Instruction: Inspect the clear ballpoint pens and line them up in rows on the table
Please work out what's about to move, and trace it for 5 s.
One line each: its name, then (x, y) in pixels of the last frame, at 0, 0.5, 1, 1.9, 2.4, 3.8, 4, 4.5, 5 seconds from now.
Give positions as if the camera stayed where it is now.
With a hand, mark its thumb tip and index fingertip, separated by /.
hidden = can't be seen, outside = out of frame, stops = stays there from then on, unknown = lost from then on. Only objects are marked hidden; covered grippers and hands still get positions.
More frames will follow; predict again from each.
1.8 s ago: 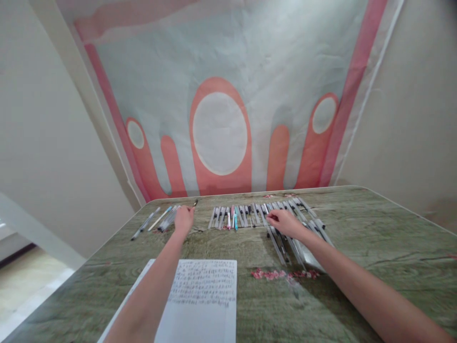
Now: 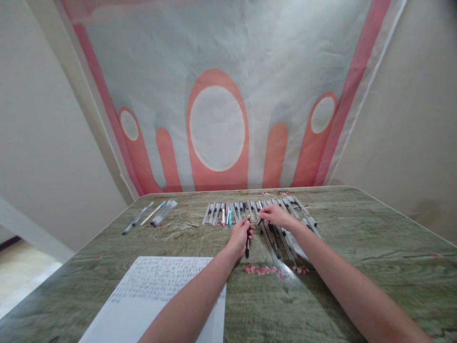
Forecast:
left hand: (251, 222)/(251, 223) (249, 222)/(250, 222) (245, 219)/(245, 221) (242, 218)/(242, 219) (242, 217)/(242, 219) (253, 219)/(255, 225) stops
right hand: (259, 215)/(260, 219) (257, 222)/(258, 222) (252, 233)/(251, 224) (251, 235)/(247, 233) (260, 235)/(255, 234) (254, 212)/(254, 207) (254, 211)/(253, 211) (253, 214)/(255, 217) (258, 207)/(257, 209)

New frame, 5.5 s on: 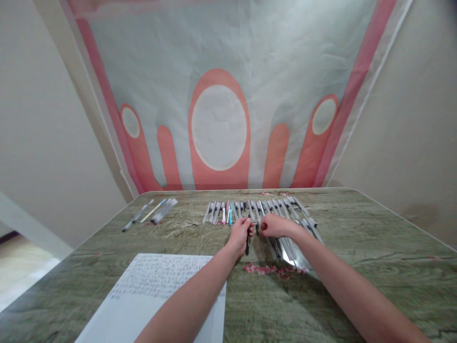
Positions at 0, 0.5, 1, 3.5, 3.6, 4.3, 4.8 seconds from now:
black pen: (248, 236) (248, 235) (257, 231) (257, 244) stops
clear ballpoint pen: hidden hidden (166, 211) hidden (177, 207) (233, 231) (231, 238)
left hand: (251, 219)/(250, 222) (248, 219)/(250, 221) (260, 223)/(261, 227) unknown
right hand: (264, 233)/(265, 235) (260, 229)/(265, 230) (267, 196)/(266, 201) (256, 217)/(255, 218) (256, 216)/(256, 218) (243, 212)/(242, 215) (240, 214)/(242, 219)

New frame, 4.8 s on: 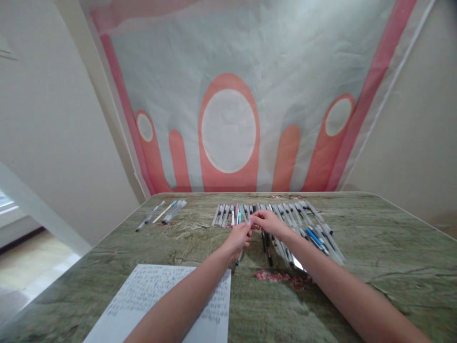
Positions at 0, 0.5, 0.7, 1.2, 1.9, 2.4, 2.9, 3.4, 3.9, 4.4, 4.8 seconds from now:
clear ballpoint pen: (243, 243) (245, 245) (247, 247) (246, 244) (250, 240) (251, 243) (251, 244) (251, 243) (253, 241) (254, 241) (249, 227)
left hand: (253, 222)/(256, 229) (255, 224)/(259, 229) (249, 225)/(253, 227) (249, 223)/(253, 225) (251, 222)/(256, 223) (257, 226)/(258, 233) (256, 227)/(258, 232) (257, 225)/(258, 231) (252, 222)/(257, 225) (252, 222)/(256, 225) (240, 216)/(245, 215)
right hand: (251, 218)/(253, 223) (255, 216)/(257, 222) (259, 215)/(260, 219) (260, 225)/(261, 227) (257, 225)/(257, 226) (254, 218)/(256, 224) (254, 220)/(257, 225) (255, 219)/(256, 223) (262, 232)/(263, 234) (265, 233)/(263, 234) (255, 229)/(260, 240)

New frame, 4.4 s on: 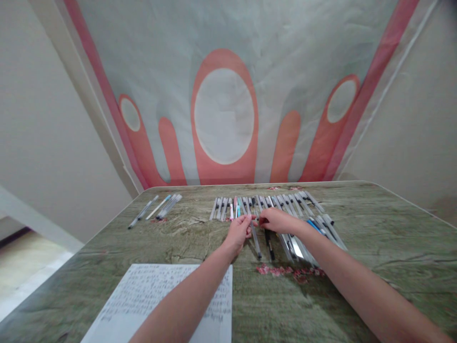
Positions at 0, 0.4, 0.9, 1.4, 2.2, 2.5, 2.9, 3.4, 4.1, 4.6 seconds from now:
clear ballpoint pen: (256, 238) (251, 223) (245, 211) (242, 210) stops
left hand: (251, 215)/(256, 218) (239, 210)/(244, 209) (242, 210)/(243, 207) (238, 208)/(239, 208) (237, 209)/(238, 211) stops
right hand: (265, 225)/(262, 227) (255, 223)/(260, 234) (256, 210)/(257, 223) (253, 213)/(257, 219) (254, 210)/(255, 219) (254, 212)/(255, 219) (254, 211)/(255, 218) (254, 211)/(254, 216) (254, 217)/(255, 214) (256, 216)/(255, 215)

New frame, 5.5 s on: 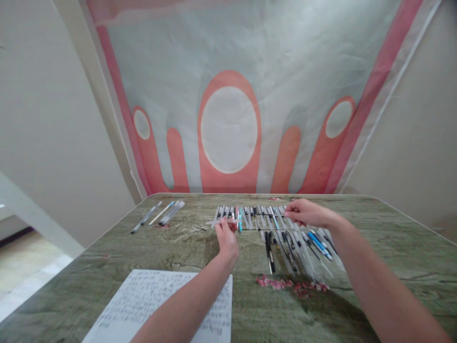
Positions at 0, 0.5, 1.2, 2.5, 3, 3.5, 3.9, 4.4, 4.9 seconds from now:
clear ballpoint pen: (222, 222) (247, 228) (258, 250) (260, 255) stops
clear ballpoint pen: (174, 212) (174, 212) (174, 212) (174, 212) (182, 209) (189, 205) (256, 224) (242, 235) (242, 238)
left hand: (224, 218)/(226, 220) (245, 221)/(245, 228) (259, 248)/(258, 255) (256, 237)/(253, 233) unknown
right hand: (284, 218)/(290, 221) (263, 236)/(267, 241) (269, 241)/(264, 240) (268, 232)/(265, 232) (264, 225)/(265, 228) (264, 224)/(264, 226) (265, 210)/(263, 216) (249, 220)/(248, 226) (248, 222)/(252, 230)

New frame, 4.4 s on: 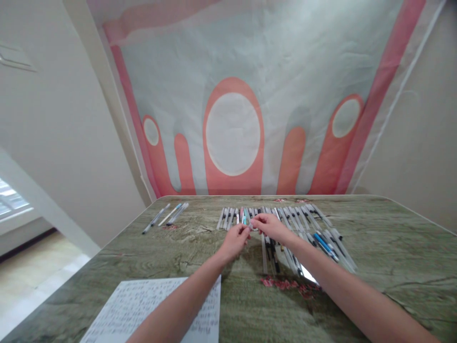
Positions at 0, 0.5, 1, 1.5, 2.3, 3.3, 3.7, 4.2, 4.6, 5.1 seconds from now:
clear ballpoint pen: (244, 234) (245, 238) (242, 247) (242, 246) (242, 247) (243, 241) (240, 246) (239, 244) (241, 240) (238, 223)
left hand: (250, 228)/(251, 232) (254, 228)/(256, 237) (250, 230)/(252, 232) (250, 229)/(250, 231) (253, 231)/(252, 233) (253, 231)/(255, 236) (249, 228)/(252, 231) (250, 228)/(253, 230) (242, 222)/(246, 222) (232, 216)/(233, 214)
right hand: (252, 221)/(252, 226) (251, 223)/(256, 230) (258, 223)/(259, 223) (257, 230)/(259, 231) (254, 222)/(254, 226) (256, 221)/(256, 226) (259, 235)/(260, 237) (262, 238)/(259, 239) (256, 232)/(258, 237) (250, 230)/(250, 238)

